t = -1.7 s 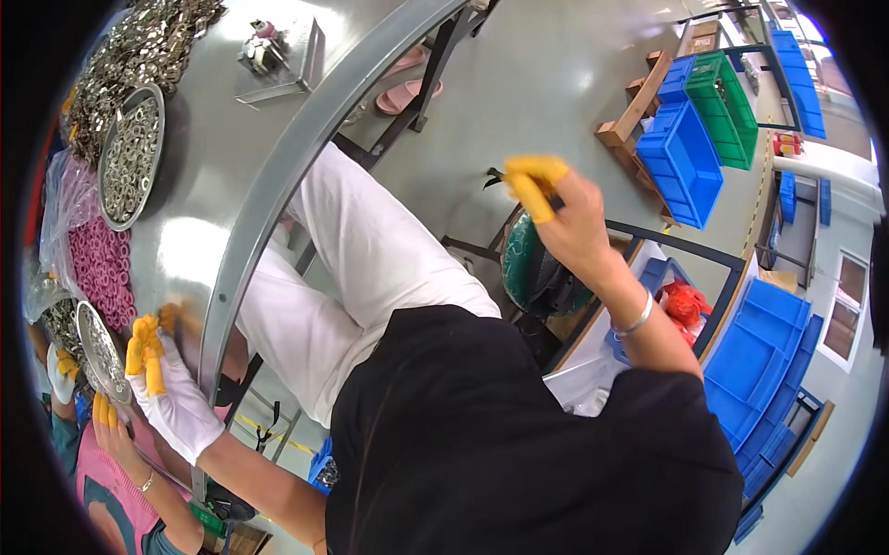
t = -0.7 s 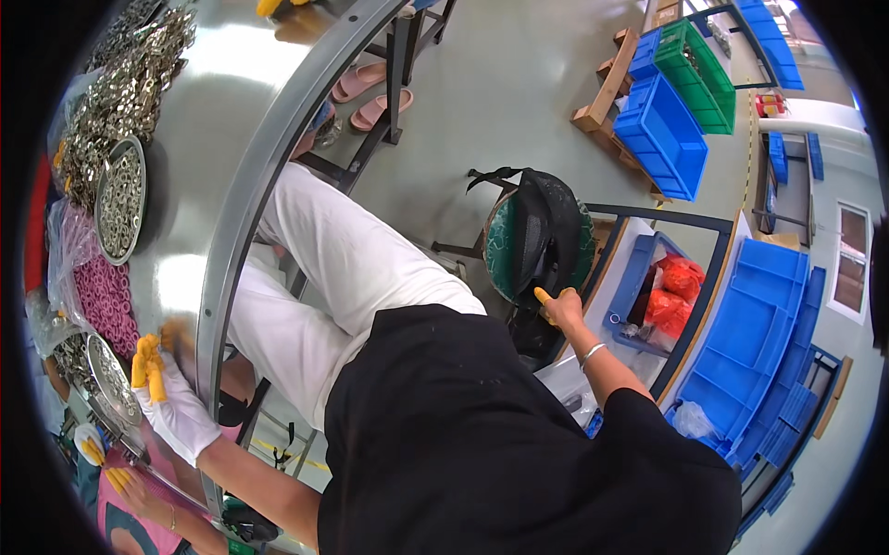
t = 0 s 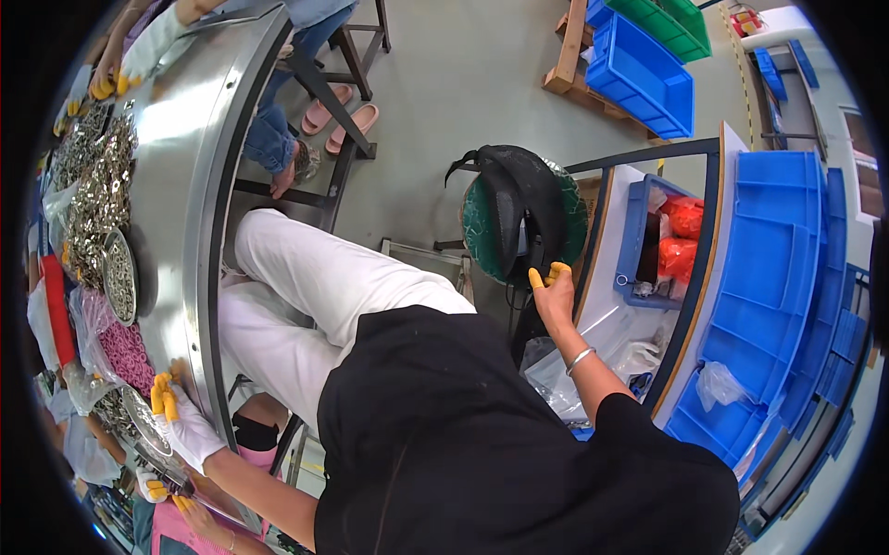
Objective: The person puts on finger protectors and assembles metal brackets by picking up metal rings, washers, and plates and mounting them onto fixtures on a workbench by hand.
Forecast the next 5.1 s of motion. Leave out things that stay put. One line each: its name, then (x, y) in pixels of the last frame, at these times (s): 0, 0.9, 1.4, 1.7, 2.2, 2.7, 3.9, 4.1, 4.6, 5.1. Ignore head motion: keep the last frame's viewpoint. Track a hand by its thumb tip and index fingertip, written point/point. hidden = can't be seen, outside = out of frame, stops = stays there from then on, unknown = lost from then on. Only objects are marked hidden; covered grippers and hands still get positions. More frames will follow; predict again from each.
left hand: (171, 313)/(157, 301) (160, 370)/(137, 367) (161, 389)/(133, 397) (159, 367)/(129, 379) (160, 308)/(145, 305) (147, 393)/(142, 379) (160, 380)/(145, 374) (161, 385)/(147, 379) (170, 391)/(158, 379) (221, 377)/(205, 370)
right hand: (534, 277)/(554, 269) (548, 259)/(555, 253) (549, 252)/(551, 246) (551, 252)/(555, 249) (527, 273)/(546, 273) (524, 271)/(548, 270) (532, 270)/(555, 270) (535, 269)/(558, 268) (542, 273)/(563, 268) (194, 299)/(186, 289)

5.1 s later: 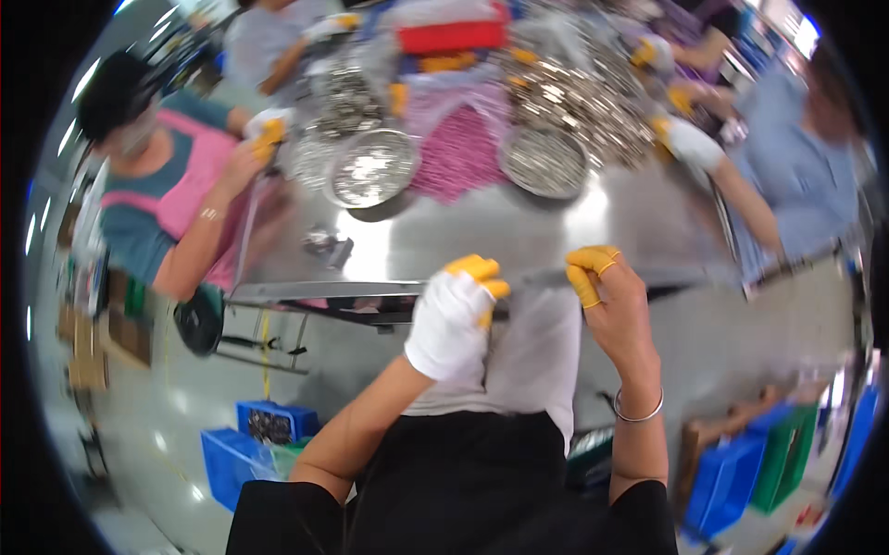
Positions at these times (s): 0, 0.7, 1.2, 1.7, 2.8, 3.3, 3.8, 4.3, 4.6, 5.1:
square metal fixture with bracket: (328, 247) (328, 247) (328, 247) (328, 247) (328, 247) (328, 247) (464, 243) (644, 204) (644, 204) hidden
square metal fixture with bracket: hidden hidden (328, 245) (328, 245) (328, 245) (362, 257) (452, 254) stops
left hand: (484, 295)/(495, 280) (375, 194)/(370, 188) (390, 191)/(387, 185) (448, 225)/(449, 218) (478, 248)/(476, 223) (347, 254)/(341, 243) (383, 186)/(380, 180) (375, 178)/(372, 166) (403, 234)/(403, 217) (380, 184)/(380, 167)
right hand: (577, 279)/(577, 264) (563, 205)/(565, 198) (559, 197)/(561, 189) (499, 245)/(494, 240) (506, 251)/(500, 238) (503, 261)/(497, 245) (493, 264)/(487, 242) (570, 213)/(568, 193) (566, 208)/(562, 195) (480, 258)/(473, 245)

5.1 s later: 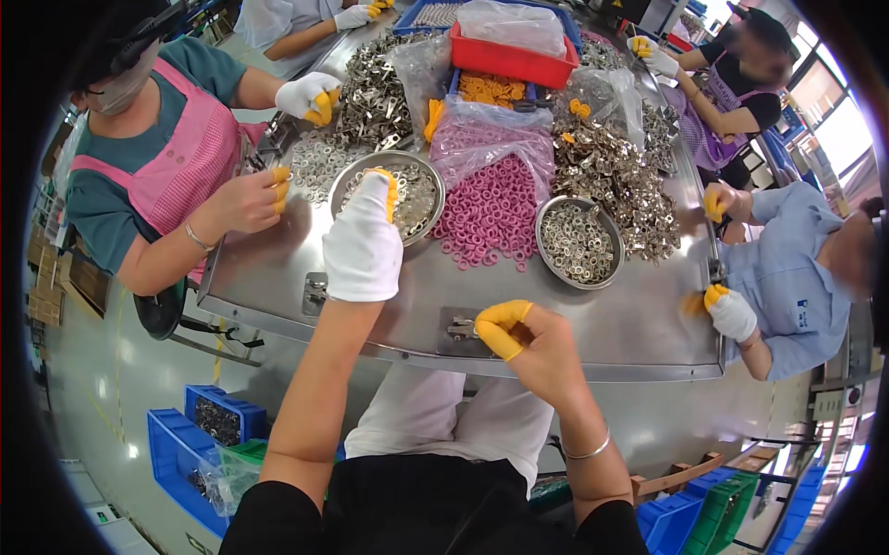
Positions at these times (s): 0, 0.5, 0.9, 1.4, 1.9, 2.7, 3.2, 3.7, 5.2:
square metal fixture with bracket: (467, 333) (467, 333) (467, 333) (467, 333) (574, 329) (688, 306) (688, 306) hidden hidden
square metal fixture with bracket: (321, 294) (321, 294) (321, 294) (321, 294) (321, 294) (467, 331) (483, 334) stops
left hand: (391, 220)/(396, 202) (441, 312)/(451, 298) (458, 328)/(466, 316) (287, 292)/(298, 266) (387, 225)/(384, 212) (431, 309)/(440, 290) (467, 323)/(474, 311) (477, 331)/(491, 311) (386, 217)/(387, 202)
right hand: (489, 336)/(484, 321) (525, 298)/(530, 279) (482, 344)/(487, 325) (472, 347)/(475, 319) (568, 322)/(576, 299) (541, 306)/(544, 298) (504, 299)/(505, 278) (522, 309)/(527, 289) (584, 288)/(585, 284)

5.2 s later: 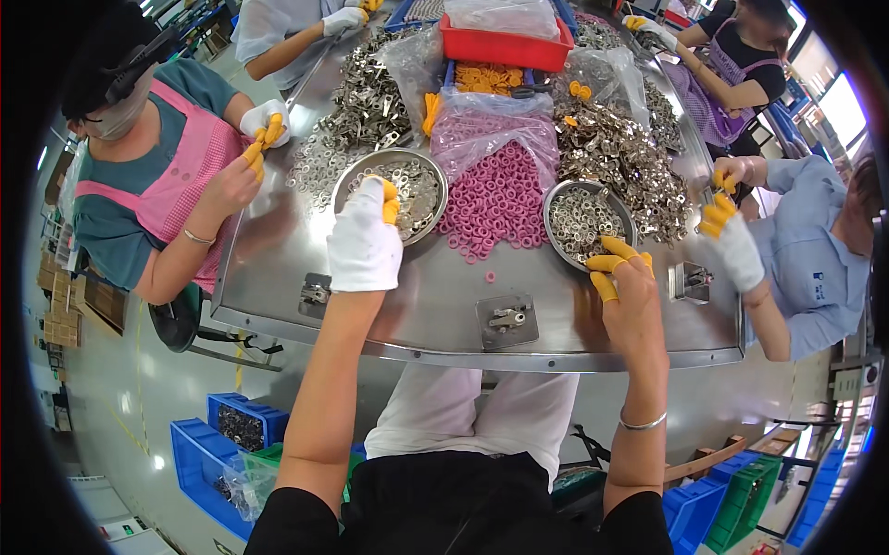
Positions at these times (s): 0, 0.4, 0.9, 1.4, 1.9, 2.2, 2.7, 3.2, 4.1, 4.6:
square metal fixture with bracket: (318, 296) (318, 296) (318, 296) (318, 296) (318, 296) (318, 296) (382, 312) (458, 325) stops
left hand: (389, 215)/(388, 200) (434, 262)/(444, 245) (490, 312)/(497, 300) (500, 308)/(501, 291) (498, 326)/(515, 297) (454, 325)/(461, 293) (349, 286)/(344, 271) (390, 211)/(391, 196) (427, 307)/(436, 290) (448, 317)/(454, 300)
right hand: (596, 274)/(597, 269) (548, 311)/(544, 297) (534, 291)/(533, 278) (542, 291)/(545, 277) (531, 328)/(535, 308) (506, 326)/(509, 305) (591, 276)/(594, 260) (597, 267)/(598, 257) (508, 289)/(506, 278) (473, 331)/(472, 317)

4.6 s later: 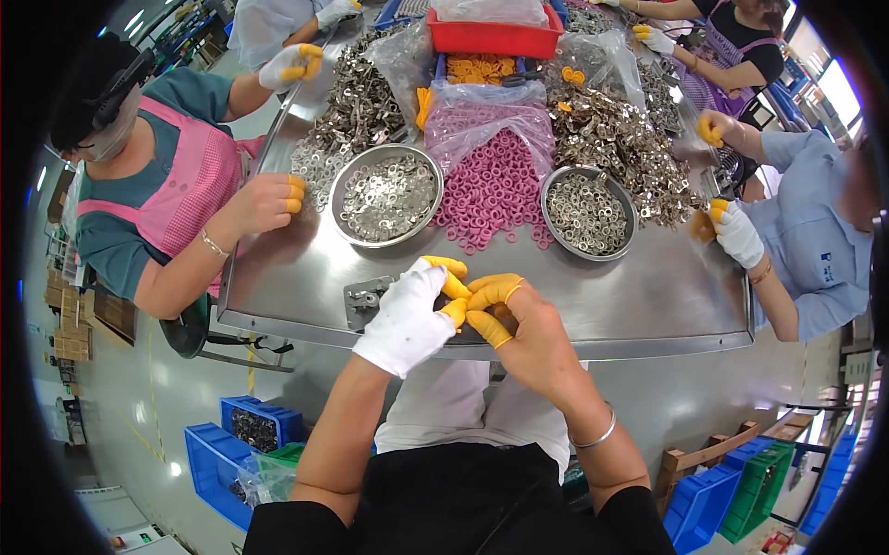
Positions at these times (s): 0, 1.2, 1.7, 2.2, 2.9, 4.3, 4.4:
square metal fixture with bracket: (368, 302) (368, 302) (425, 315) (721, 262) stops
left hand: (449, 309)/(455, 292) (368, 204)/(371, 188) (398, 291)/(404, 271) (409, 259)/(416, 235) (464, 313)/(467, 299) (370, 269)/(371, 251) (366, 260)/(365, 244)
right hand: (473, 322)/(472, 308) (591, 261)/(592, 241) (535, 297)/(535, 284) (496, 302)/(491, 283) (489, 330)/(489, 313) (535, 306)/(535, 284) (562, 297)/(562, 277)

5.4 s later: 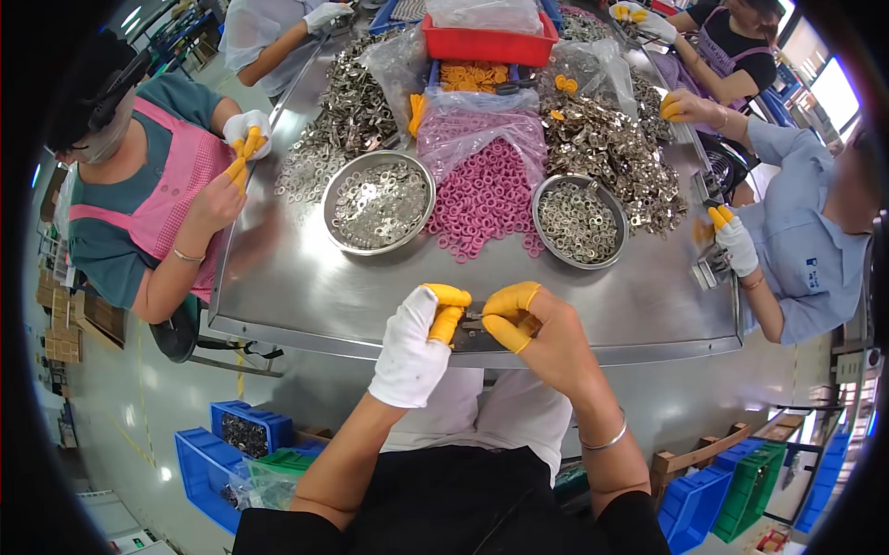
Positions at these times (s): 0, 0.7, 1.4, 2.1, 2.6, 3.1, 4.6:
square metal fixture with bracket: (472, 327) (472, 327) (473, 333) (707, 275) stops
left hand: (454, 317)/(460, 295) (473, 317)/(475, 294) (371, 223)/(369, 207) (363, 206)/(367, 187) (433, 290)/(442, 274) (453, 309)/(459, 293) (444, 306)/(446, 288)
right hand: (496, 322)/(492, 306) (506, 335)/(510, 318) (458, 343)/(463, 306) (619, 276)/(620, 254) (589, 264)/(589, 251) (531, 296)/(530, 286) (484, 320)/(483, 311)

